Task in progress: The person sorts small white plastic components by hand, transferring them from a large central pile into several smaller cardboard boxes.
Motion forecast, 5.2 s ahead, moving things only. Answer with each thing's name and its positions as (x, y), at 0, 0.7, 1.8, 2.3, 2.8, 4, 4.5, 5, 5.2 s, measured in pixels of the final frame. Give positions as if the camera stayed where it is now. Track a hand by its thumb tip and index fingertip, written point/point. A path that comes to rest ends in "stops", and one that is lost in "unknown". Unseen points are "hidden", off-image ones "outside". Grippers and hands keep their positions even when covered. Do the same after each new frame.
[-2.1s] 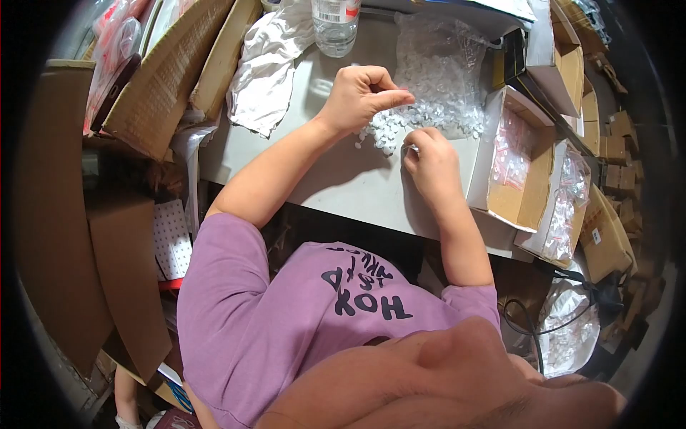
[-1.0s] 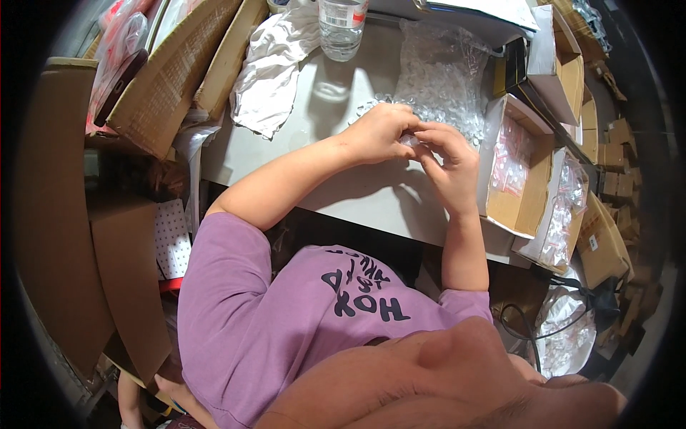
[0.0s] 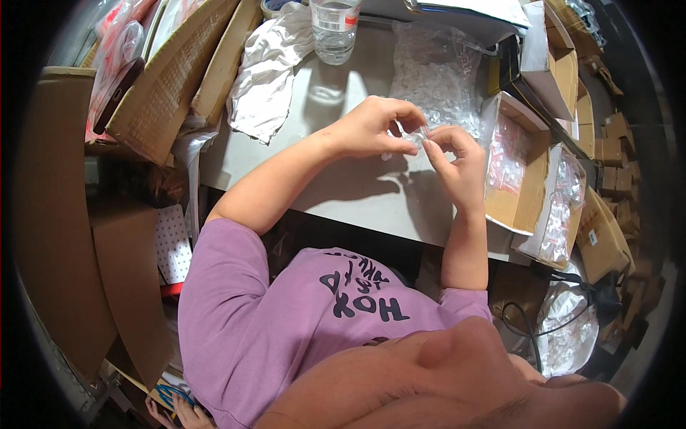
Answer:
small clear zip bag: (416, 136) (416, 142) (560, 200) hidden hidden hidden hidden hidden hidden
small clear zip bag: hidden hidden hidden hidden (507, 157) (435, 129) (414, 99) (386, 91) (385, 84)
left hand: (412, 147)/(422, 126) (412, 134)/(409, 132) (410, 137)/(407, 131) (413, 142)/(417, 129) (416, 148)/(420, 132) (422, 138)/(425, 128) (404, 97)/(405, 89) (385, 78)/(373, 92) (380, 75)/(383, 71)
right hand: (428, 144)/(433, 140) (426, 151)/(432, 149) (557, 204)/(555, 215) (508, 176)/(512, 171) (508, 161)/(520, 174) (451, 135)/(451, 135) (423, 142)/(429, 119) (414, 147)/(419, 128) (421, 144)/(421, 138)

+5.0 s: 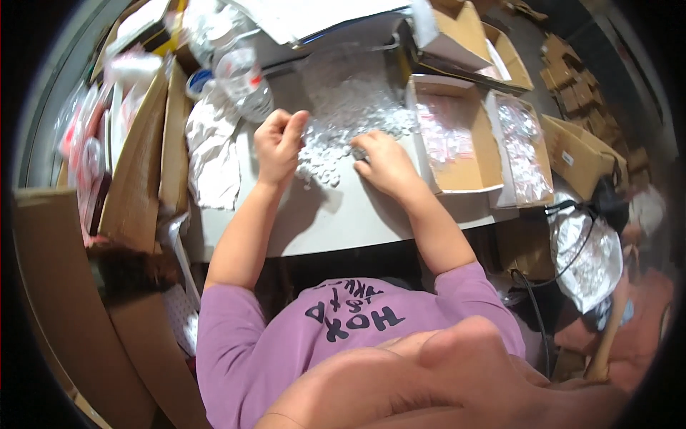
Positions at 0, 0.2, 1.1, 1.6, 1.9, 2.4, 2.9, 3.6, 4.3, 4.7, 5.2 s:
small clear zip bag: (309, 127) (308, 121) (334, 134) (336, 140) (338, 150) (348, 157) (344, 159) (343, 150) (344, 153) (346, 156) (536, 153)
left hand: (303, 116)/(300, 132) (300, 115)/(302, 111) (329, 133)/(320, 136) (335, 141)/(326, 139) (346, 158)/(332, 149) (357, 168)/(349, 152) (354, 164)/(347, 148) (342, 161)/(343, 150) (339, 151)/(338, 150) (337, 152)/(335, 155) (339, 143)/(338, 135)
right hand: (359, 163)/(357, 145) (364, 158)/(362, 152) (365, 151)/(354, 141) (369, 140)/(351, 135) (377, 122)/(356, 125) (372, 136)/(348, 135) (379, 145)/(350, 144) (353, 151)/(357, 145) (349, 157)/(353, 149) (352, 160)/(361, 157) (530, 144)/(531, 151)

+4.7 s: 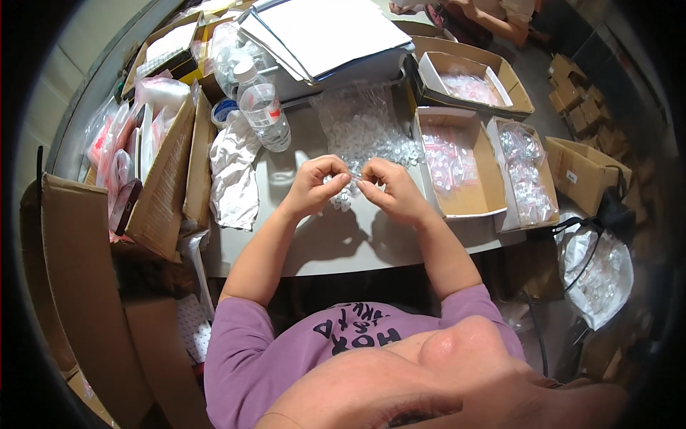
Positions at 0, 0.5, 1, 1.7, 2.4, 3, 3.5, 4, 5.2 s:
small clear zip bag: (355, 182) (535, 169) hidden hidden hidden hidden hidden hidden hidden
small clear zip bag: hidden hidden hidden (472, 151) (341, 146) (323, 147) (330, 154) (339, 158) (360, 178)
handful of small white plastic parts: hidden hidden hidden hidden hidden (366, 190) (368, 189) (372, 189) (356, 177)
left hand: (347, 179)/(345, 182) (348, 171)/(348, 163) (351, 175)/(353, 165) (356, 175)/(356, 167) (332, 150)/(336, 144) (314, 139)/(317, 143) (327, 142)/(327, 143) (338, 154)/(337, 154) (360, 189)/(360, 176)
right hand: (360, 186)/(368, 184) (528, 161)/(530, 168) (466, 170)/(465, 159) (472, 144)/(468, 146) (372, 177)/(367, 169) (373, 196)/(363, 179) (367, 191)/(363, 183) (372, 190)/(371, 184) (373, 176)/(365, 164)

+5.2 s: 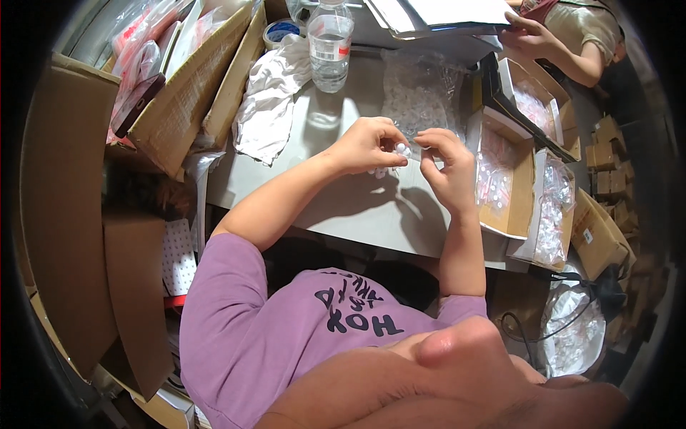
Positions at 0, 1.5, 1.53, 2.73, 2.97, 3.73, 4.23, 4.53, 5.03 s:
small clear zip bag: (407, 151) (395, 150) (398, 149) (514, 198) (548, 241) hidden hidden hidden hidden
small clear zip bag: hidden hidden hidden hidden hidden hidden (510, 172) (461, 151) (403, 137)
left hand: (402, 162)/(405, 149) (393, 145)/(390, 142) (393, 145)/(390, 142) (401, 146)/(401, 139) (404, 146)/(406, 135) (398, 147)/(402, 134) (397, 147)/(402, 133) (398, 151)/(405, 134) (391, 142)/(393, 134)
right hand: (422, 155)/(421, 140) (400, 150)/(407, 148) (401, 150)/(407, 148) (526, 203)/(529, 201) (546, 235)/(553, 234) (499, 186)/(499, 179) (515, 184)/(516, 172) (472, 162)/(472, 152) (401, 146)/(410, 127)

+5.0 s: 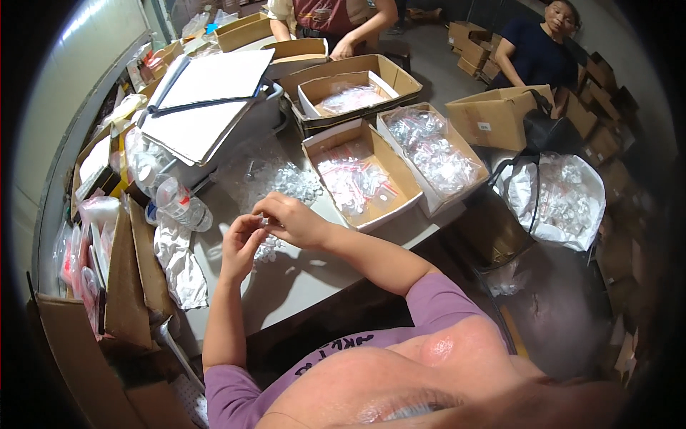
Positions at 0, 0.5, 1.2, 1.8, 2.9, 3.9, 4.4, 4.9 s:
small clear zip bag: (264, 221) (257, 220) (228, 218) (231, 227) (243, 222) (264, 228) (267, 227) (270, 227)
left hand: (262, 230)/(260, 224) (251, 225)/(250, 222) (217, 217)/(220, 221) (220, 216)/(220, 217) (239, 219)/(234, 214) (263, 227)/(254, 228) (272, 228)/(256, 237) (280, 235)/(263, 240)
right hand: (266, 228)/(258, 212) (266, 221)/(261, 210) (277, 251)/(269, 243) (275, 232)/(274, 231) (276, 226)/(275, 227) (273, 201)/(276, 201) (278, 193)/(273, 203) (277, 208)/(269, 191)

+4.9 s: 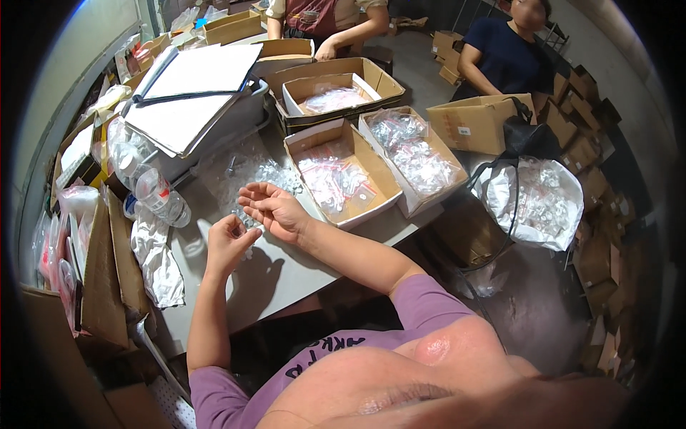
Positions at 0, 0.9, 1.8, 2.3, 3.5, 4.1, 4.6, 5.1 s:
small clear zip bag: (248, 224) (252, 231) (250, 237) (263, 226) (233, 211) (235, 226) (237, 238) (235, 229)
left hand: (257, 232)/(241, 237) (260, 238)/(244, 242) (259, 241)/(245, 243) (268, 230)/(263, 223) (241, 210)/(231, 223) (251, 246)/(255, 233) (251, 268)/(244, 251) (236, 231)/(236, 222)
right hand: (255, 204)/(248, 187) (255, 197)/(246, 193) (263, 187)/(246, 192) (281, 176)/(251, 191) (265, 229)/(262, 223) (241, 239)/(239, 234) (243, 258)/(235, 251) (244, 232)/(247, 224)

